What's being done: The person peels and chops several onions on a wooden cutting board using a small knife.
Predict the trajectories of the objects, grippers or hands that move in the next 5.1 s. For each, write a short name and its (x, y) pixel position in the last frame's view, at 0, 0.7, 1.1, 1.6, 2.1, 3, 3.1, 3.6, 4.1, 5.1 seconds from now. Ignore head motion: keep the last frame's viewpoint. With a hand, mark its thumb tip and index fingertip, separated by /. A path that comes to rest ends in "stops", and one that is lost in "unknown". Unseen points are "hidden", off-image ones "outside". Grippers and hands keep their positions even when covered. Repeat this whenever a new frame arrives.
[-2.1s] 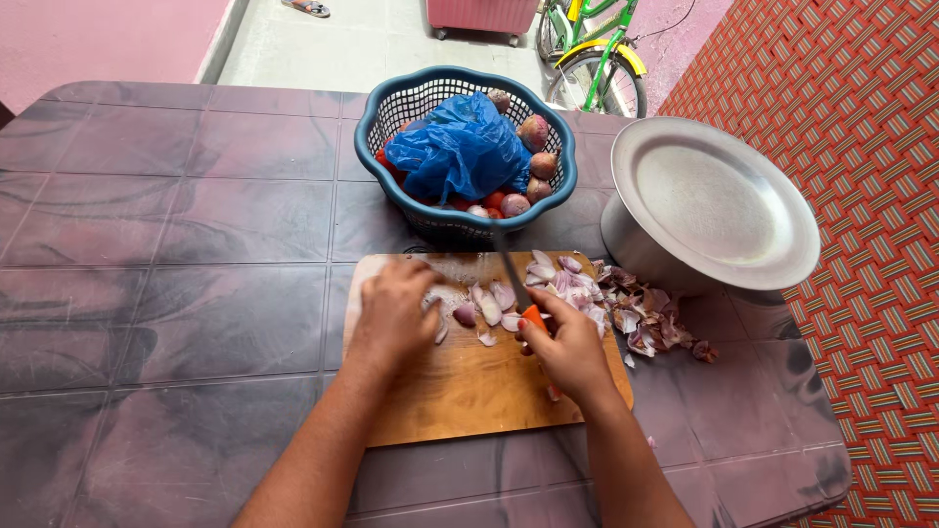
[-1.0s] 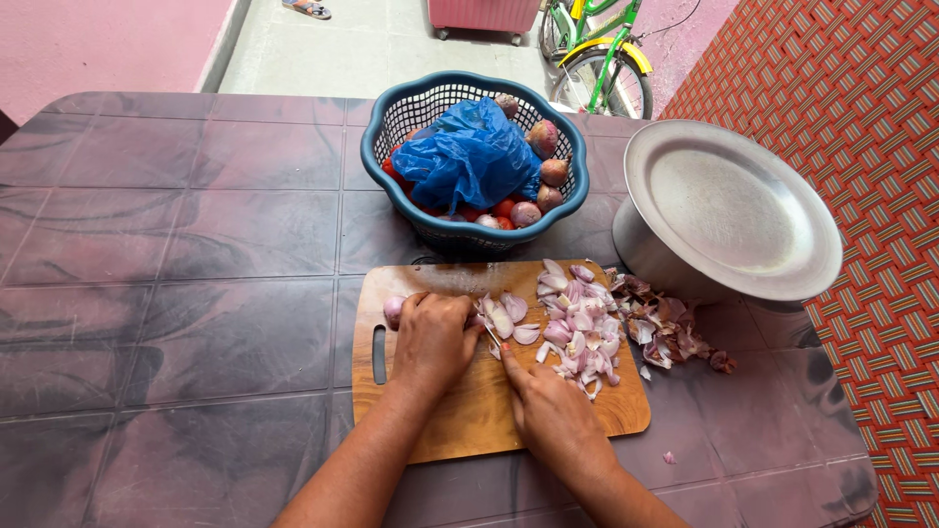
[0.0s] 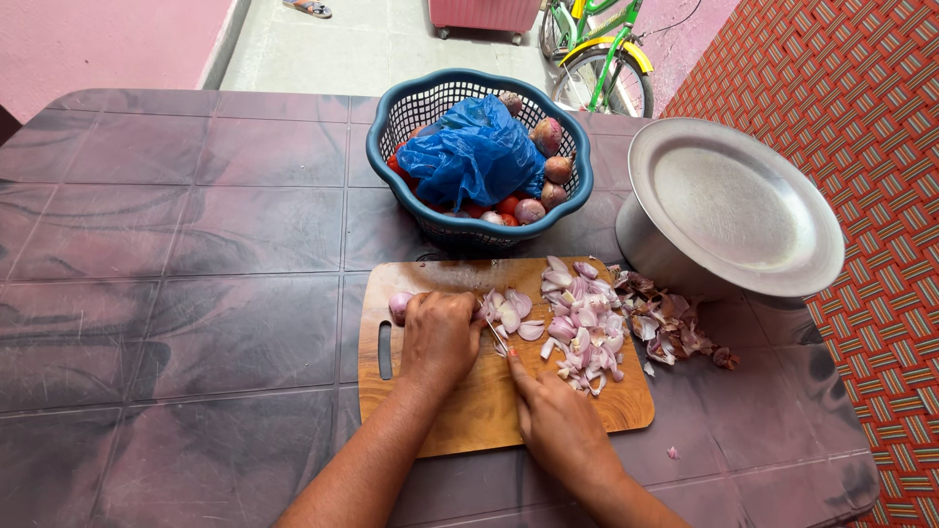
small knife with orange handle: (505, 348) (497, 346) (495, 324) (505, 356) (485, 315) (484, 315) (484, 316) (495, 358) (510, 361) (512, 326)
left hand: (482, 320)/(474, 321) (479, 320)/(473, 320) (479, 319)/(474, 321) (481, 321)/(473, 321) (475, 324)/(471, 323) (467, 323)/(470, 326) (466, 323)/(470, 324) (476, 322)/(472, 320) (483, 327)/(477, 311) (473, 320)/(477, 287)
right hand: (523, 395)/(511, 350) (508, 389)/(501, 350) (509, 375)/(503, 335) (523, 410)/(513, 360) (499, 367)/(493, 326) (496, 363)/(491, 323) (498, 371)/(493, 329) (505, 415)/(505, 366) (540, 421)/(526, 373) (527, 363)/(517, 327)

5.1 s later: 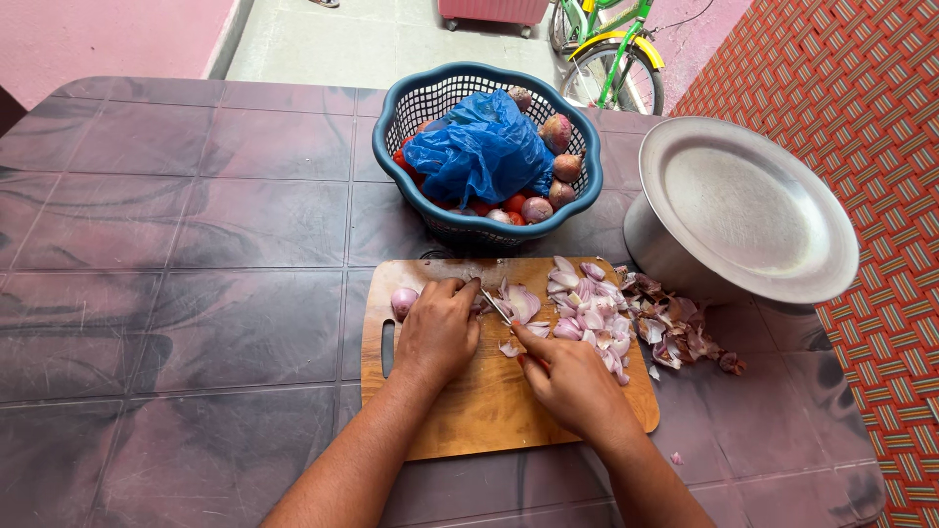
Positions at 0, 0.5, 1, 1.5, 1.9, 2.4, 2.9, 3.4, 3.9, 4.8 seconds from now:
small knife with orange handle: (508, 321) (513, 317) (506, 320) (521, 324) (501, 324) (505, 329) (490, 320) (498, 319) (496, 334) (552, 332)
left hand: (468, 315)/(473, 281) (468, 323)/(485, 274) (480, 323)/(481, 298) (483, 316)/(475, 313) (482, 316)/(475, 311) (484, 314)/(474, 313) (467, 315)/(471, 317) (467, 312)/(473, 315) (464, 310)/(469, 317) (474, 312)/(477, 295)
right hand: (521, 358)/(512, 322) (530, 357)/(523, 318) (523, 363)/(515, 325) (534, 362)/(527, 322) (515, 371)/(510, 328) (521, 371)/(514, 331) (504, 364)/(499, 327) (514, 367)/(507, 330) (512, 373)/(502, 334) (577, 382)/(565, 342)

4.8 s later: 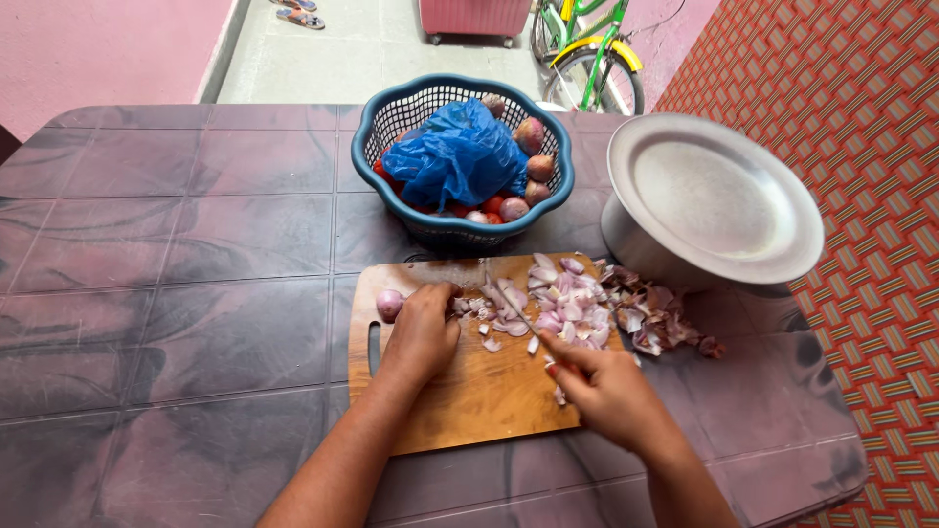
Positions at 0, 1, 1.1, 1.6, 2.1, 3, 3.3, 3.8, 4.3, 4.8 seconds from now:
small knife with orange handle: (530, 326) (618, 269) (622, 266) (590, 300) (601, 286) (660, 273) (522, 326) (492, 342) (511, 344) (496, 345)
pile of chopped onion: (569, 304) (554, 309) (551, 307) (564, 316) stops
left hand: (456, 311)/(459, 295) (588, 296)/(565, 274) (605, 298)/(592, 275) (465, 277)/(470, 259) (447, 323)/(439, 303) (452, 328)/(468, 305) (465, 326)/(466, 313) (466, 322)/(459, 323) (464, 320)/(456, 321) (464, 316)/(455, 315)
right hand: (555, 372)/(543, 335) (616, 308)/(624, 270) (619, 308)/(629, 270) (585, 335)/(596, 305) (599, 324)/(606, 302) (646, 299)/(656, 282) (542, 358)/(535, 315) (509, 379)/(501, 348) (535, 389)/(528, 358) (520, 384)/(513, 359)

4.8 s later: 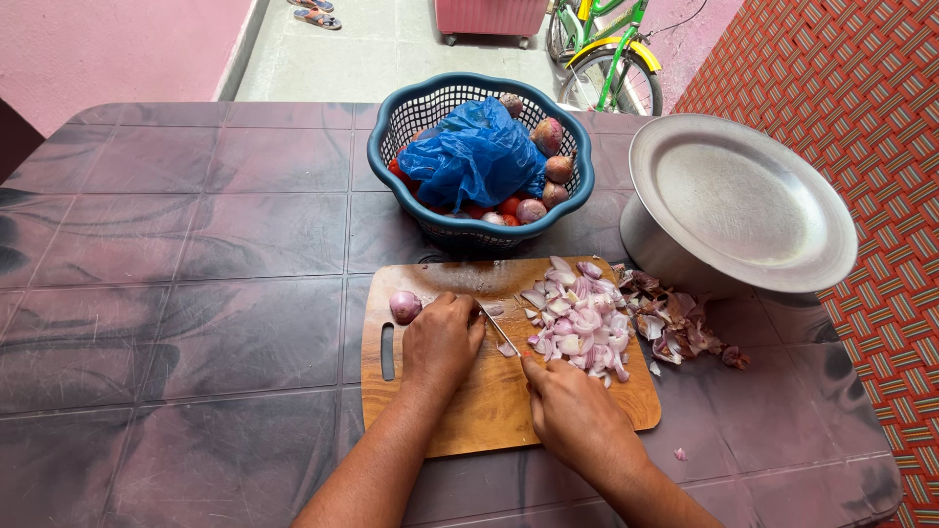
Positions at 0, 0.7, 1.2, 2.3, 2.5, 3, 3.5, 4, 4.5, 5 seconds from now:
small knife with orange handle: (512, 346) (587, 300) (598, 295) (506, 334) (499, 337) (492, 321) (505, 322) (501, 336) (483, 311) (494, 327)
peeled red onion half: (405, 307) (405, 307) (405, 307) (460, 335) (467, 329) (477, 326) stops
left hand: (480, 316)/(470, 314) (477, 322)/(490, 304) (522, 332)/(533, 313) (447, 322)/(438, 295) (475, 337)/(475, 309) (485, 335)/(480, 317) (484, 331)/(481, 314) (481, 326)/(476, 312) stops
right hand: (536, 387)/(529, 361) (600, 322)/(592, 292) (609, 323)/(603, 288) (524, 364)/(518, 334) (518, 376)/(512, 341) (507, 354)/(500, 323) (528, 363)/(517, 331) (520, 365)/(506, 332) (504, 352)/(492, 320) (512, 365)/(502, 331)

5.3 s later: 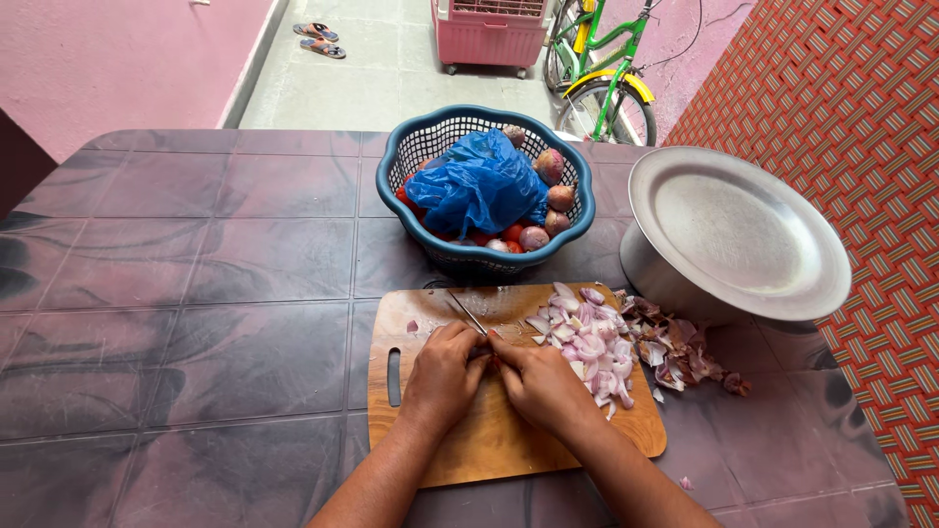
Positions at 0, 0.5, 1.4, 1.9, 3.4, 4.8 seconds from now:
small knife with orange handle: (483, 330) (505, 359) (498, 349) (479, 333) (504, 376) (491, 346)
left hand: (485, 356)/(483, 346) (487, 354)/(478, 349) (488, 353)/(480, 349) (482, 353)/(478, 348) (480, 352)/(472, 346) (474, 346)/(464, 342)
right hand: (501, 363)/(487, 332) (528, 395)/(517, 362) (519, 391)/(507, 355) (497, 368)/(484, 335) (533, 425)/(516, 380) (515, 384)/(504, 352)

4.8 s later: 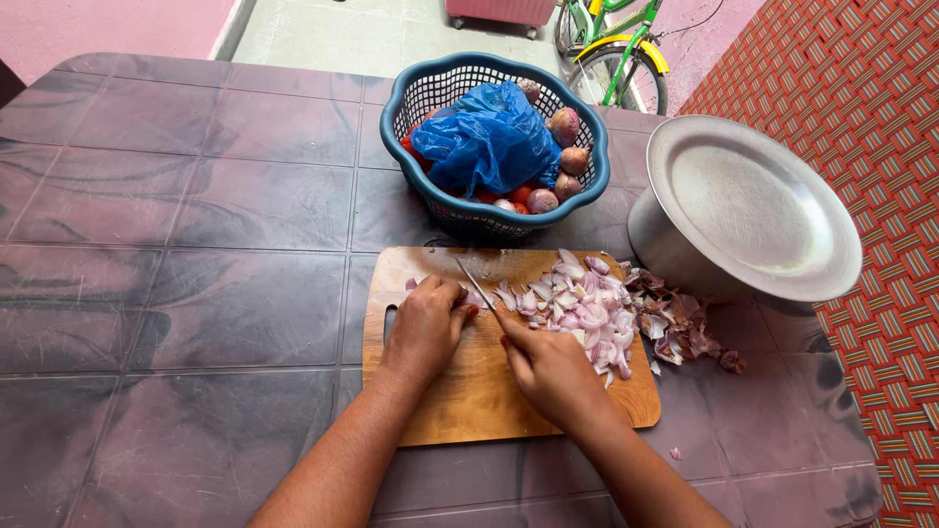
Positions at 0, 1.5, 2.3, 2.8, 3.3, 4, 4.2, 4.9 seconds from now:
small knife with orange handle: (490, 305) (482, 315) (497, 323) (465, 292) (495, 322) (486, 335) (483, 316) (478, 323)
right hand: (511, 346)/(502, 313) (500, 362)/(492, 320) (514, 380)/(507, 342) (478, 336)/(472, 303) (513, 378)/(506, 335) (504, 388)/(498, 345) (498, 369)/(493, 327) (494, 376)/(488, 333)

